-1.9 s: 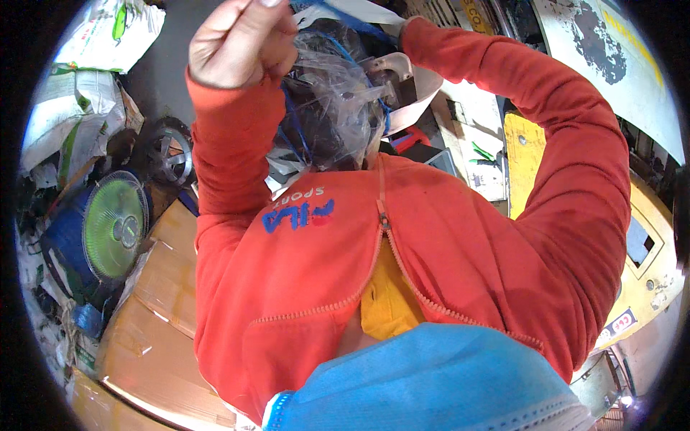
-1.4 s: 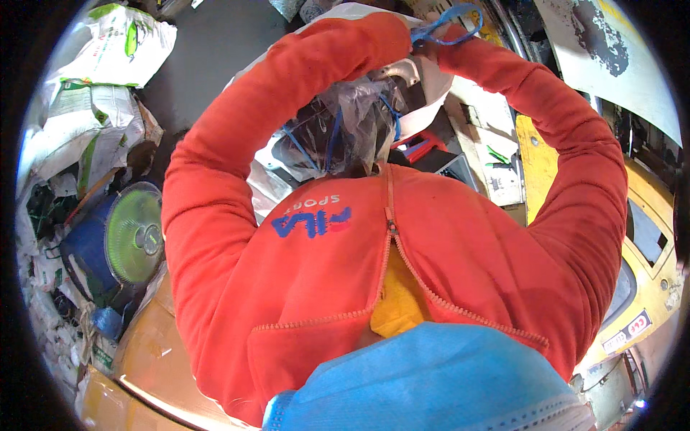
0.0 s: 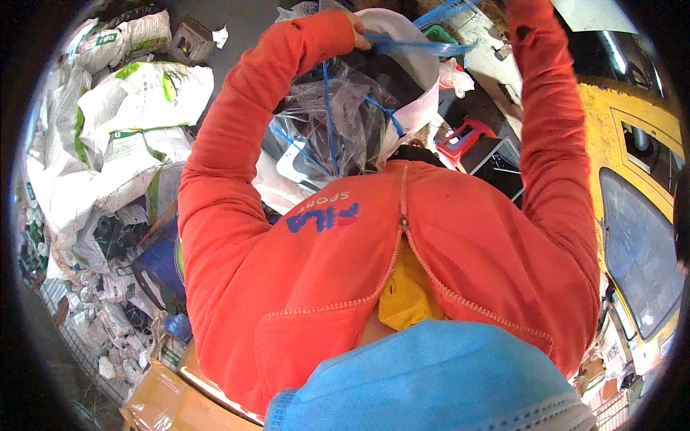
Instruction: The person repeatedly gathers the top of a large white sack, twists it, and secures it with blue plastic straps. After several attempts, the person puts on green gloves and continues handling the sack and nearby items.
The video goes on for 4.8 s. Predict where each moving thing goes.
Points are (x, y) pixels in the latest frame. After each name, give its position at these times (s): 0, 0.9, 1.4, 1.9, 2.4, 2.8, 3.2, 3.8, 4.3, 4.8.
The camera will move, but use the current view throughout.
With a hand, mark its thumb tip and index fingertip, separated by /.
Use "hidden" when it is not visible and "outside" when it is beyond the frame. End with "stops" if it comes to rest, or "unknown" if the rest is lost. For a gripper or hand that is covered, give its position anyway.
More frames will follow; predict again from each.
large white sack filled with plastic-wrapped parts: (350, 97) (341, 116) (342, 109) (342, 122) (331, 119) (350, 120) (349, 126) (346, 137) (336, 152) (323, 165)
blue plastic strap: (420, 41) (381, 9) (406, 36) (436, 25) (330, 47) (343, 92) (328, 83) (328, 102) (334, 108) (281, 169)
small black and green snips: (545, 143) (545, 143) (545, 143) (545, 143) (545, 143) (545, 143) (542, 138) (533, 156) (376, 178) (377, 155)
left hand: (366, 48)/(361, 37) outside/(370, 10) outside outside/(352, 7) (295, 90)/(299, 79) (322, 128)/(322, 122) (301, 125)/(302, 132) (316, 126)/(321, 125) (307, 120)/(314, 127) (265, 204)/(261, 205)
right hand: outside (452, 28)/(443, 9) (421, 14)/outside (366, 57)/(372, 49) (386, 62)/(379, 53) (399, 64)/(397, 57) (529, 146)/(532, 147) (517, 155)/(520, 149) (362, 163)/(386, 134) (369, 160)/(390, 126)

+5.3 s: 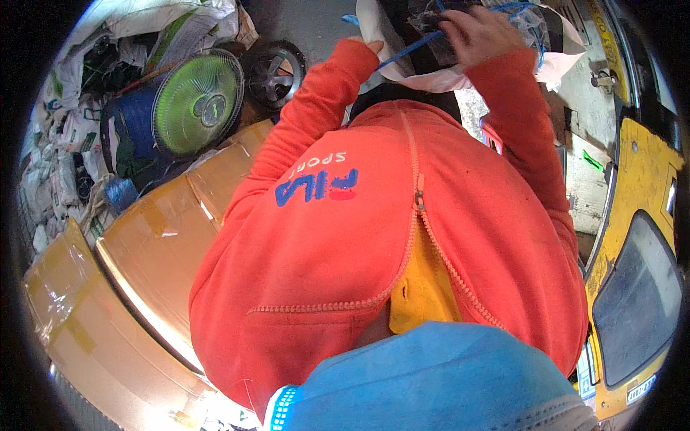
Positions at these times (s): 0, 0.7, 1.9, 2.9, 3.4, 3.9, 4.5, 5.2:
large white sack filled with plastic-wrapped parts: (458, 38) (480, 40) (458, 48) (427, 22) (467, 40) (455, 21) (455, 21) (431, 16)
blue plastic strap: (412, 47) (392, 52) (404, 58) (376, 18) (409, 30) (361, 25) (541, 0) outside
small black and green snips: (444, 22) (393, 18) (409, 2) (589, 172) hidden hidden hidden hidden
left hand: (382, 50)/(373, 52) (380, 38)/(365, 45) (377, 48)/(374, 52) (329, 41)/(328, 47) (311, 34)/(331, 43) (321, 10)/outside (494, 45)/(494, 43) (391, 51)/(413, 58)
right hand: (452, 25)/(449, 9) (410, 40)/(408, 34) (436, 22)/(429, 10) (585, 169)/(585, 168) (600, 155)/(606, 149) (411, 34)/(403, 29) unknown

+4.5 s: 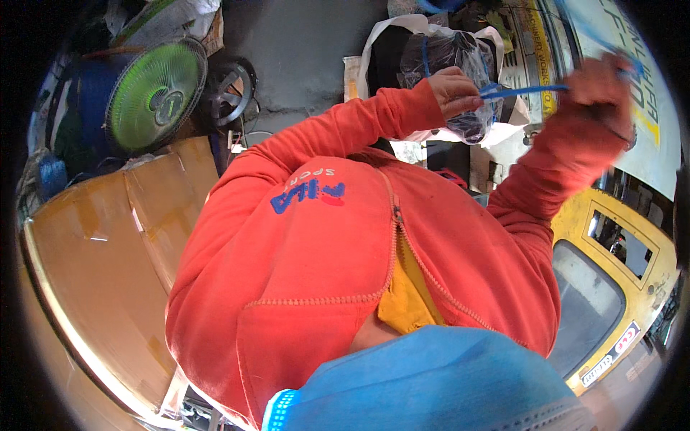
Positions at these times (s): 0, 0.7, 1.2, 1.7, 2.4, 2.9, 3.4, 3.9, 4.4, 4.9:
large white sack filled with plastic-wrapped parts: (444, 73) (419, 73) (408, 76) (399, 77) (401, 81) (406, 76) (389, 93) (428, 80) (448, 83) (472, 83)
blue plastic strap: (528, 91) (397, 26) (398, 112) (442, 68) (372, 94) (364, 97) (355, 63) (386, 34) (433, 62) (474, 43)
left hand: (472, 110)/(469, 108) (381, 95)/(393, 105) (371, 79)/(358, 90) (383, 94)/(379, 96) (346, 90)/(346, 93) (350, 76)/(354, 79) (338, 79)/(338, 76) (382, 46)/(391, 46) (396, 34)/(406, 47) (476, 49)/(474, 60)
right hand: (572, 74)/(565, 68) (377, 77)/(385, 73) (377, 76)/(384, 72) (389, 98)/(386, 92) (370, 93)/(365, 88) (365, 88)/(361, 80) (338, 44)/(331, 46) outside (498, 91)/(499, 76) (497, 81)/(497, 69)

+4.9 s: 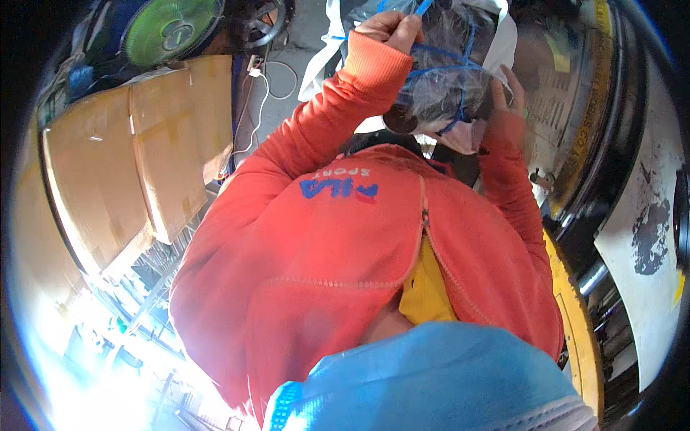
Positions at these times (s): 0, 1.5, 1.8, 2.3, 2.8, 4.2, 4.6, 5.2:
large white sack filled with plastic-wrapped parts: (431, 70) (433, 64) (441, 65) (433, 80) (429, 63) (465, 94) (469, 95) (481, 117)
blue plastic strap: (420, 13) (521, 92) (504, 78) (499, 68) (492, 54) (478, 107) (480, 108) (520, 130)
small black and green snips: hidden (488, 243) (488, 243) (488, 243) (485, 236) (495, 153) (493, 154) (469, 242)
left hand: (416, 19)/(419, 37) (465, 65)/(453, 63) (459, 64)/(447, 63) (453, 46)/(436, 45) (438, 34)/(425, 32) (468, 114)/(464, 107) (459, 105)/(473, 110) (490, 143)/(465, 128)
right hand: (492, 83)/(502, 70) (591, 181)/(601, 168) (491, 125)/(505, 131) (462, 213)/(466, 214) (478, 234)/(479, 234) (485, 151)/(484, 142) (488, 159)/(485, 151) (469, 237)/(467, 237)

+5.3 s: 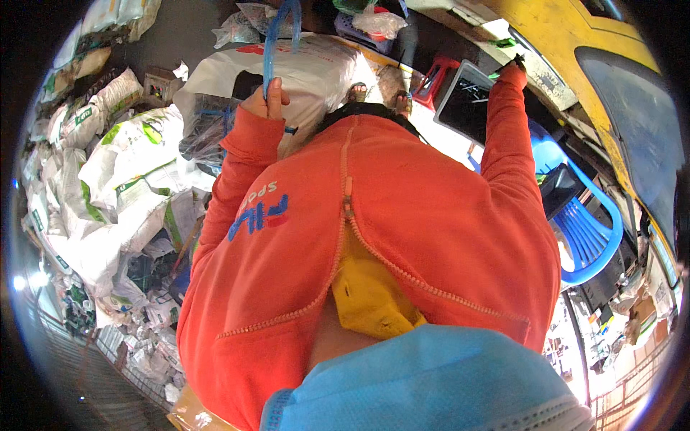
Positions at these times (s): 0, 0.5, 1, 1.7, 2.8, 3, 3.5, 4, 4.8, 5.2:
large white sack filled with plastic-wrapped parts: (264, 92) (232, 134) (232, 134) (268, 126) (252, 138) (248, 139) (250, 126) (246, 126) (241, 124) (223, 119)
blue plastic strap: (272, 43) (295, 82) (241, 59) (238, 106) (230, 105) (224, 109) (228, 91) (226, 76) (278, 71) (257, 112)
small black and green snips: (514, 64) (500, 50) stops
left hand: (280, 83)/(282, 100) (297, 95)/(298, 103) (198, 168)/(210, 171) (225, 152)/(230, 148) (213, 150)/(232, 147) (209, 154)/(228, 153) (217, 125)/(235, 125) (225, 123)/(239, 125) (244, 104)/(245, 107) (278, 78)/(274, 73)
right hand: (512, 58)/(514, 58) (327, 67)/(309, 48) outside (307, 45)/(294, 64) (286, 73)/(272, 86) (286, 74)/(271, 87) (303, 52)/(287, 63) (330, 22)/(323, 4) outside (202, 101)/(212, 97)

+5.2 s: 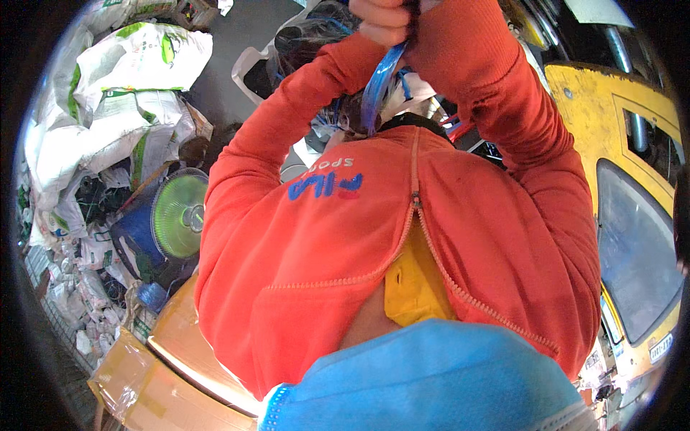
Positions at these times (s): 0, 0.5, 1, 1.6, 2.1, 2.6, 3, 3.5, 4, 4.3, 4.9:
large white sack filled with plastic-wrapped parts: (323, 59) (316, 65) (331, 62) (353, 69) (350, 80) (329, 77) (341, 77) (337, 74) (326, 89) (324, 89) (330, 95)
blue plastic strap: (383, 75) (400, 41) (392, 38) outside (365, 48) (392, 22) (321, 76) (293, 81) (228, 71) (224, 76) (221, 90)
small black and green snips: (540, 129) (540, 129) (540, 129) (540, 129) (542, 135) (422, 54) (426, 48) (429, 47) (231, 94) (233, 91) (229, 99)
left hand: (406, 59)/(402, 52) (410, 47)/(413, 39) (391, 27)/(404, 31) (365, 12)/(364, 31) (358, 36)/(352, 30) (388, 0)/(386, 16) (296, 29)/(297, 33) (263, 70)/(242, 67) (234, 78)/(226, 83) (233, 87)/(224, 90) (227, 91)/(225, 96)
right hand: (362, 28)/(373, 32) (403, 9)/(405, 8) outside (516, 142)/(519, 139) (540, 136)/(535, 137) (395, 58)/(438, 40) (402, 47)/(431, 39) (415, 51)/(438, 42) (231, 102)/(228, 91) (224, 94)/(222, 85) (228, 95)/(228, 88)

